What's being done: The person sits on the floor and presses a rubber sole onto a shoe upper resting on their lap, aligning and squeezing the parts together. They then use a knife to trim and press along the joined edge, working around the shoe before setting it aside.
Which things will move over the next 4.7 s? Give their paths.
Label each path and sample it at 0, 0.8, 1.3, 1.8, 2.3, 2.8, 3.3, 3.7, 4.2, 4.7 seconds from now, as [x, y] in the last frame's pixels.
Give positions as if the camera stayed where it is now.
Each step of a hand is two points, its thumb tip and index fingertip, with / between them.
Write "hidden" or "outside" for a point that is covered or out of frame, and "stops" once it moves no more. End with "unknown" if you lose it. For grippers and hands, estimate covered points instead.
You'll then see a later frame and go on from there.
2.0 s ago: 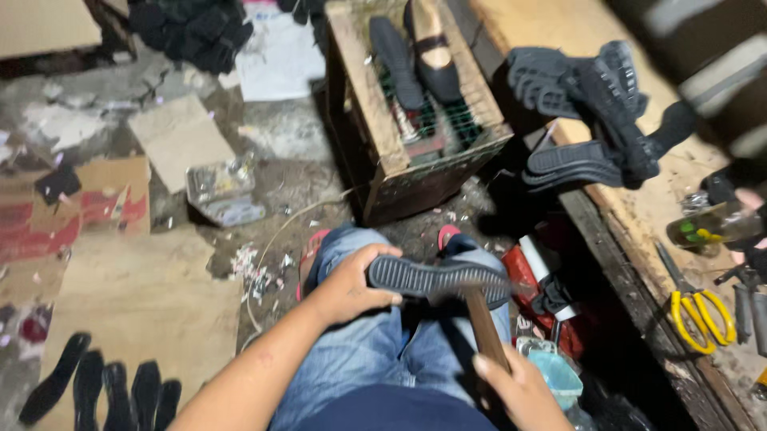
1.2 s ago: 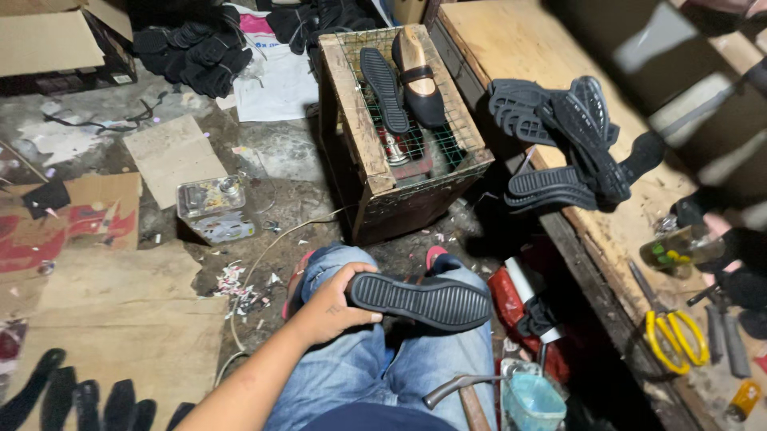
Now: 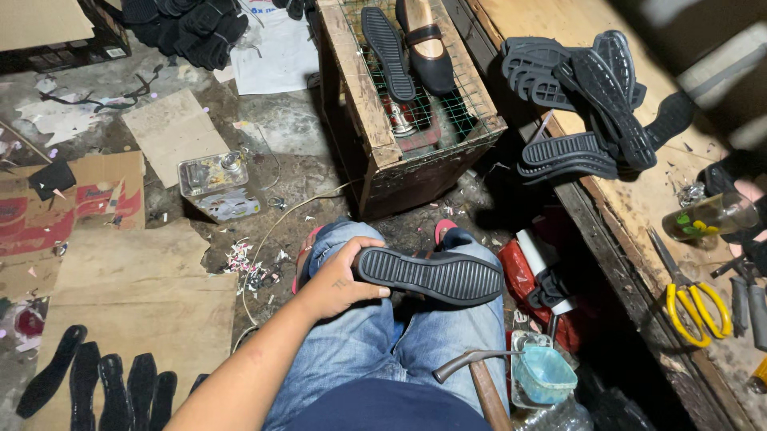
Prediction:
black shoe with brown-trimmed strap and ribbed sole: [428, 277] [385, 265] [333, 302] [330, 303] [334, 304] [349, 300] [354, 299] [350, 287] [368, 311] [383, 346]
metal hammer with wooden handle: [482, 381] [483, 381] [504, 371] [429, 365] [433, 372] [432, 319] [410, 294] [436, 244] [532, 367] [537, 383]
left hand: [385, 296]/[380, 249] [358, 239]/[349, 205] [337, 236]/[334, 237] [333, 235]/[331, 239] [342, 239]/[340, 238] [353, 210]/[341, 236] [357, 208]/[344, 232] [356, 248]/[363, 221] [387, 341]/[397, 281] [392, 388]/[404, 316]
right hand: [525, 371]/[536, 340] [485, 408]/[507, 375] [467, 380]/[468, 364] [391, 364]/[416, 362] [392, 366]/[421, 370] [398, 314]/[415, 318] [376, 279]/[401, 287] [402, 241]/[404, 237] [489, 377]/[492, 357] [489, 398]/[475, 340]

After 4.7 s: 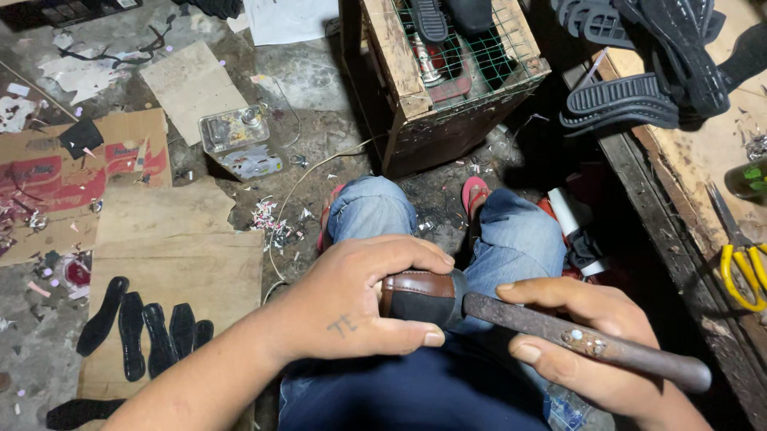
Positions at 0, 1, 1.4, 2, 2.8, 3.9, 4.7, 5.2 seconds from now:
black shoe with brown-trimmed strap and ribbed sole: [419, 300] [404, 278] [396, 281] [393, 275] [388, 267] [391, 265] [398, 258] [408, 267]
metal hammer with wooden handle: [582, 341] [554, 319] [535, 293] [527, 281] [499, 282] [473, 299] [525, 307] [503, 309]
left hand: [429, 342]/[441, 270] [416, 302]/[438, 260] [417, 269]/[441, 237] [425, 246]/[446, 221] [418, 221]/[433, 198] [423, 216]/[435, 199] [386, 154]/[395, 126] [416, 199]/[414, 153]
right hand: [529, 354]/[513, 296] [486, 319]/[476, 273] [472, 293]/[466, 250] [467, 277]/[468, 237] [446, 264]/[451, 229] [430, 273]/[439, 248] [482, 295]/[489, 250] [466, 297]/[487, 247]

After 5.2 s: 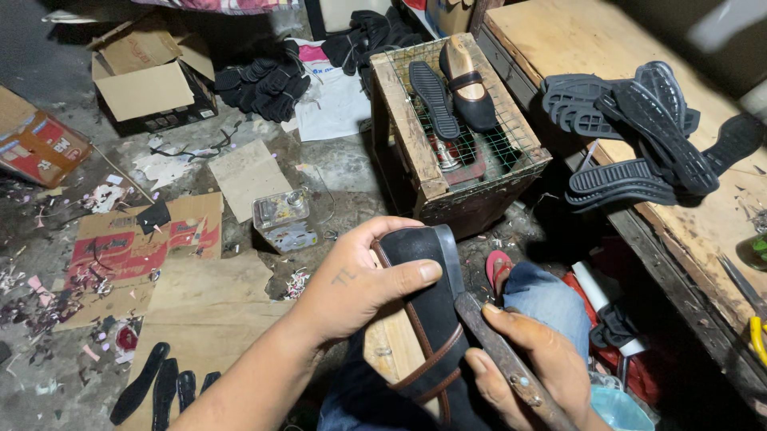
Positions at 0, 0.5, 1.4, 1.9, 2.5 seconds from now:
black shoe with brown-trimmed strap and ribbed sole: [425, 329] [439, 338] [428, 289] [426, 319] [424, 340]
metal hammer with wooden handle: [515, 374] [535, 318] [569, 335] [541, 386] [551, 385]
left hand: [430, 270]/[429, 234] [449, 282]/[439, 239] [438, 334]/[438, 245] [433, 347]/[439, 286] [427, 364]/[447, 310]
right hand: [481, 362]/[496, 314] [483, 292]/[485, 248] [508, 317]/[529, 266] [492, 376]/[498, 328] [496, 376]/[497, 333]

